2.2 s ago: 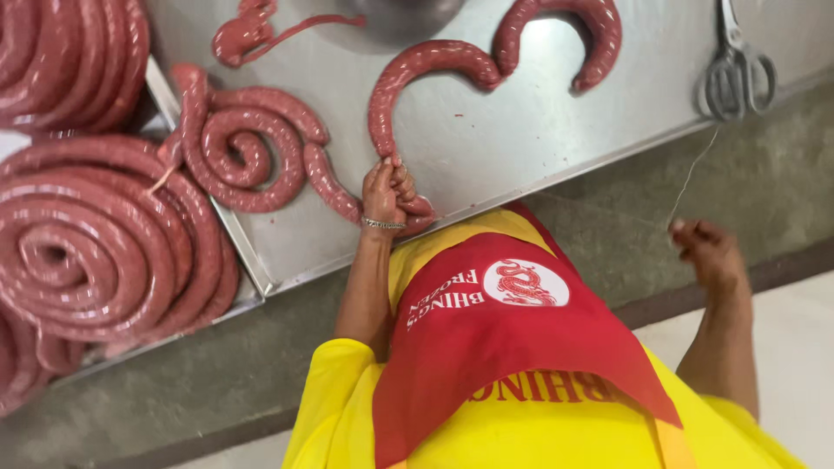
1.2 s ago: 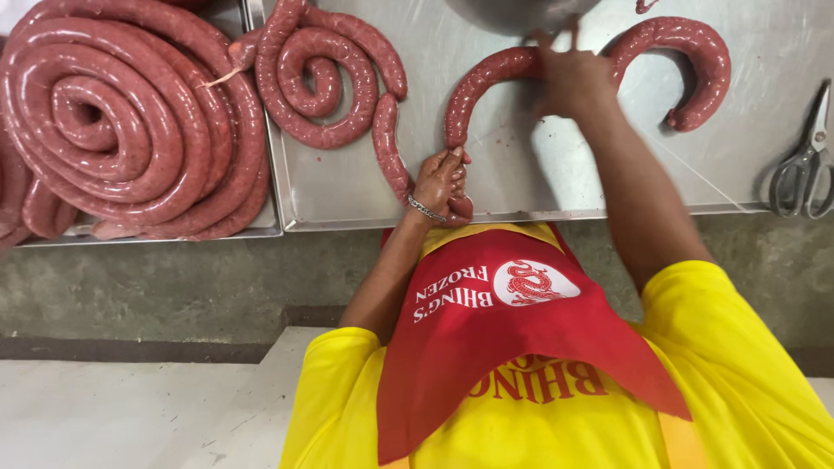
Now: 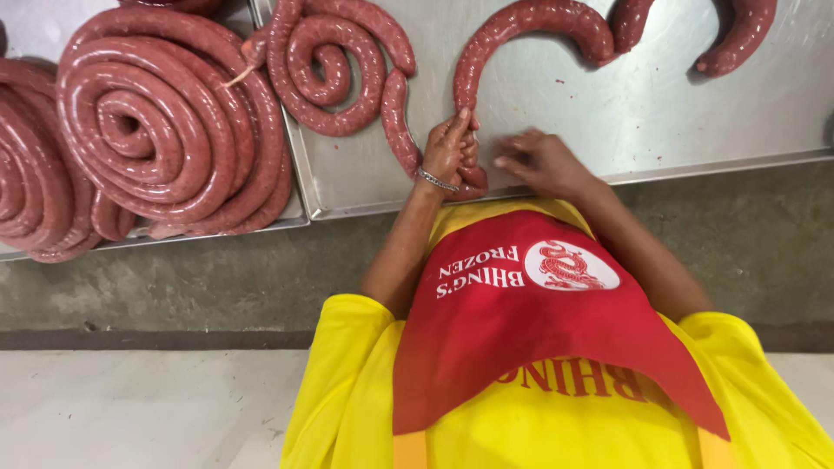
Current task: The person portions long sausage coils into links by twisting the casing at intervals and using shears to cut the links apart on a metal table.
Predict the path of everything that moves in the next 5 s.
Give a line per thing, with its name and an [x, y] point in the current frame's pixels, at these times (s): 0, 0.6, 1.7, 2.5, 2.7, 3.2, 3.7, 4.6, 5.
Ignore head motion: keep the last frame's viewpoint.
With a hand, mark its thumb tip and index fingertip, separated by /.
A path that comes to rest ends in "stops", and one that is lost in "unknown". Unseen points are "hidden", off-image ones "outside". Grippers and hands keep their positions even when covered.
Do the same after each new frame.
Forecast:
gray-handled shears: outside outside outside outside outside outside outside outside [598, 183]
small sausage coil with long tail: [375, 86] [379, 90] [381, 86] [370, 100] [367, 91] [351, 95] [350, 105] [370, 103] [368, 85]
thin white string: [613, 219] [676, 282] [558, 115] [629, 193] [654, 220] [709, 265] [657, 263] hidden hidden
left hand: [463, 114]/[471, 132] [472, 127]/[475, 132] [499, 149]/[507, 162] [505, 117]/[517, 126] [498, 129]/[502, 123] [461, 128]/[468, 116] [453, 129]/[461, 120] [468, 146]/[477, 148] [462, 140]/[473, 146]
right hand: [523, 161]/[527, 137] [692, 274]/[692, 277] [648, 64]/outside [587, 220]/[548, 192] [706, 234]/[697, 216] [750, 296]/[748, 284] [741, 295]/[745, 304] [805, 163]/[826, 156] [596, 223]/[572, 199]

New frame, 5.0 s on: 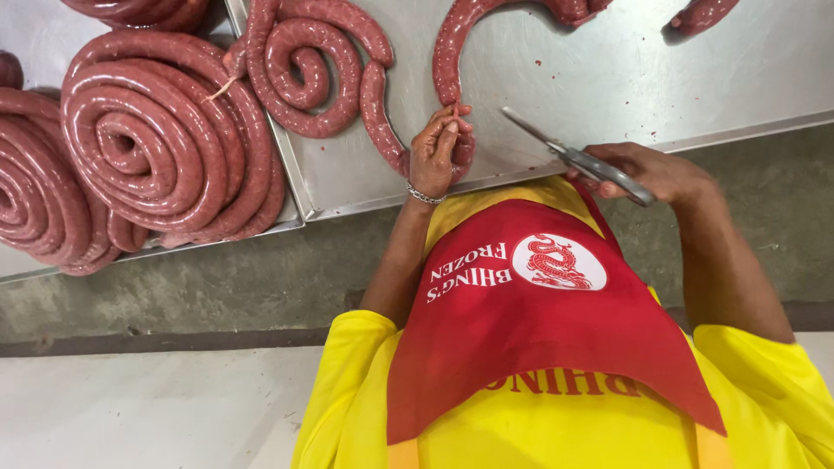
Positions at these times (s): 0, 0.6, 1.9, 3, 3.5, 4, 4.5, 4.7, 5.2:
gray-handled shears: [580, 160] [513, 144] hidden outside stops
small sausage coil with long tail: [349, 81] [355, 76] [366, 62] [361, 88] [379, 70] [357, 85] [352, 71] [335, 73] [330, 83]
pair of curved sausage links: [576, 13] [576, 13] outside hidden hidden hidden hidden hidden hidden
thin white string: hidden hidden hidden hidden hidden hidden hidden [661, 116] [645, 153]
left hand: [453, 124]/[465, 129] [456, 137]/[468, 135] [472, 137]/[484, 137] [486, 133]/[495, 130] [523, 144]/[533, 145] [513, 138]/[526, 137] [497, 112]/[513, 109] [510, 117]/[525, 118] [519, 116]/[522, 126]
right hand: [602, 196]/[577, 172] [528, 170]/[528, 158] [597, 10]/outside unknown

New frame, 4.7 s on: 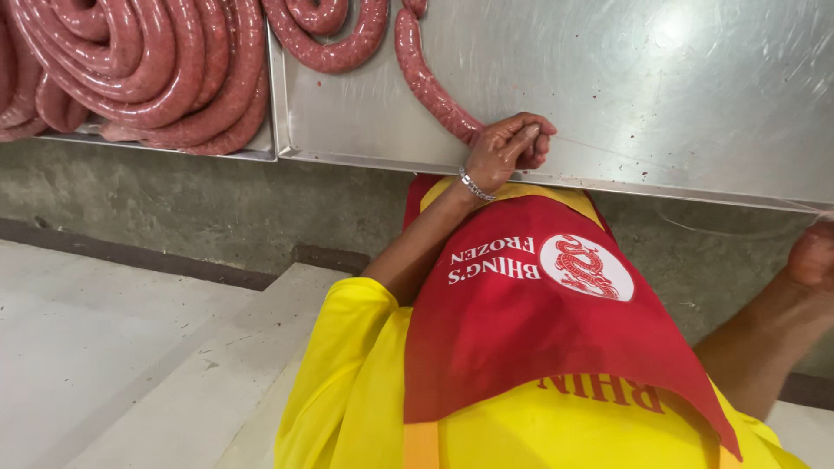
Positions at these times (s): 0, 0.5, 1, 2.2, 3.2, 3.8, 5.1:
small sausage coil with long tail: [373, 26] [364, 35] [385, 34] [373, 39] [411, 12] [414, 58] [420, 60]
thin white string: [665, 169] [649, 199] [552, 166] [779, 148] stops
left hand: [532, 128]/[545, 134] [539, 130]/[539, 141] [557, 141]/[563, 121] [498, 155]/[501, 78] [479, 92]/[486, 65] [483, 150]/[492, 123] [491, 159]/[476, 150]
right hand: outside/[826, 192] [648, 187]/[655, 199] [544, 206]/[544, 173] [785, 137]/[828, 130] [675, 117]/[663, 90] [596, 139]/[598, 108] [548, 156]/[551, 139]

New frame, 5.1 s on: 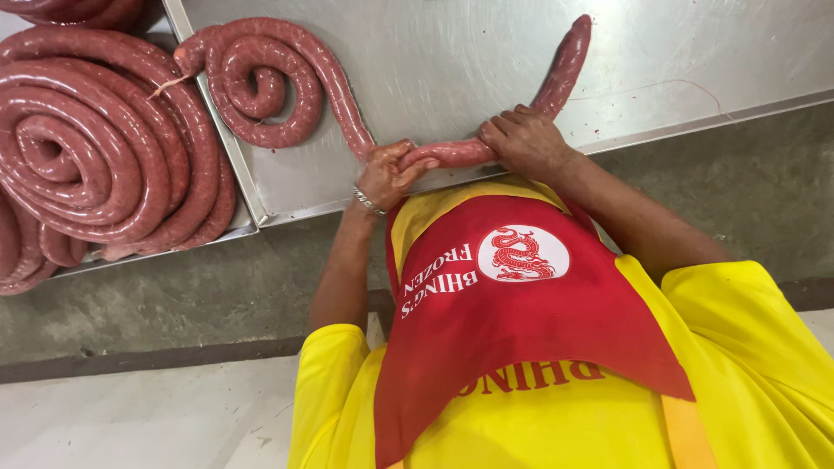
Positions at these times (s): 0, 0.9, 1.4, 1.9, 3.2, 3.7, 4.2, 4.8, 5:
gray-handled shears: hidden hidden hidden hidden hidden [482, 8] outside [784, 117] [791, 96]
small sausage coil with long tail: [341, 102] [352, 97] [371, 98] [361, 113] [339, 123] [329, 133] [323, 119] stops
thin white string: [671, 81] [671, 81] [671, 81] [671, 81] [671, 81] [671, 81] [671, 81] [729, 26] outside
left hand: [436, 168]/[422, 163] [481, 168]/[451, 143] [475, 146]/[462, 141] [460, 167]/[434, 147] [415, 163]/[381, 146] [549, 116]/[527, 75] [566, 86]/[512, 35] outside outside
right hand: [491, 146]/[488, 130] [604, 56]/[619, 35] [469, 142]/[494, 131] [529, 117]/[550, 116] unknown

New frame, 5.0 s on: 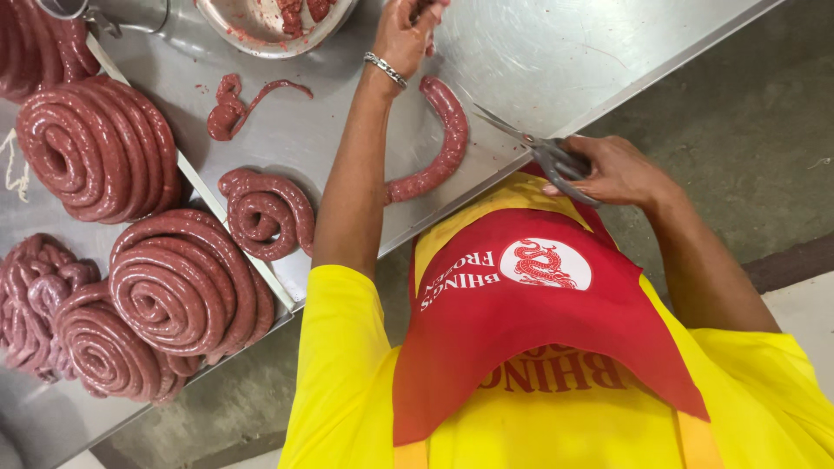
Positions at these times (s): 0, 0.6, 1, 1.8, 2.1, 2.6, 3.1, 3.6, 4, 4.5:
gray-handled shears: [547, 154] [486, 103] [562, 65] hidden hidden [352, 170] stops
small sausage coil with long tail: [302, 219] [302, 219] [302, 219] [302, 219] [302, 219] [302, 219] [302, 219] [330, 214] [330, 197] [338, 188]
thin white string: [502, 52] [525, 69] [442, 115] [423, 175] hidden hidden hidden hidden hidden hidden
left hand: [442, 10]/[443, 10] outside/[450, 12] [379, 91]/[382, 88] [433, 165]/[436, 155] [380, 147]/[409, 140] [418, 142]/[424, 127] [383, 168]/[390, 167] [412, 186]/[378, 166] [379, 157]/[385, 158] [354, 156]/[383, 156]
right hand: [546, 195]/[569, 173] [495, 118]/[514, 102] [591, 69]/[596, 69] [486, 116]/[492, 120] [380, 169]/[374, 178] [427, 162]/[408, 144] [411, 152]/[406, 151] [514, 58]/outside [560, 84]/[599, 30] [449, 106]/[435, 29]

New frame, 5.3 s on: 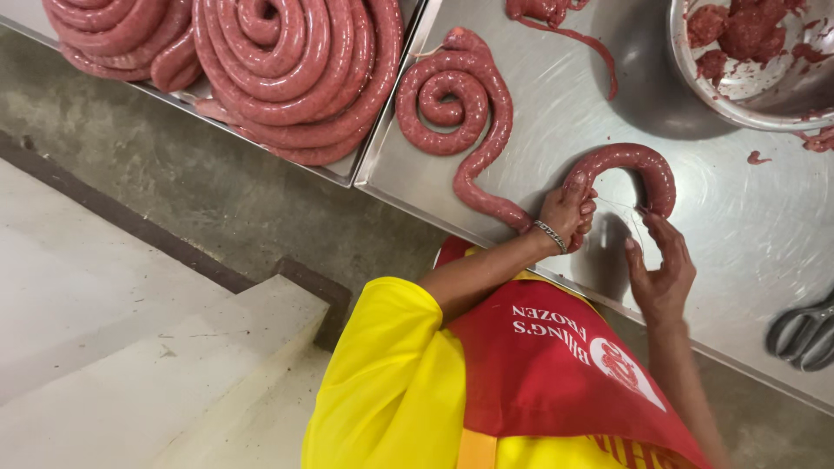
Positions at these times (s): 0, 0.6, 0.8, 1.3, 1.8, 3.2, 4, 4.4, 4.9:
small sausage coil with long tail: [493, 146] [513, 141] [523, 143] [529, 154] [543, 153] [559, 169] [571, 175] [583, 171] [561, 176]
thin white string: [631, 229] [631, 229] [631, 229] [621, 224] [612, 220] [652, 375] [724, 443] [761, 412] hidden
left hand: [582, 177]/[592, 198] [522, 122]/[544, 149] [516, 124]/[541, 154] [517, 149]/[548, 178] [543, 178]/[555, 186] [561, 209]/[553, 224] [560, 223]/[555, 228] [565, 233]/[560, 240] [586, 232]/[587, 239]
right hand: [617, 246]/[631, 221] [545, 232]/[539, 225] [531, 218]/[532, 226] [542, 224]/[549, 218] [594, 234]/[605, 232] [686, 428]/[678, 427] [644, 454]/[644, 463] [667, 403]/[667, 414] [702, 238]/[729, 239]

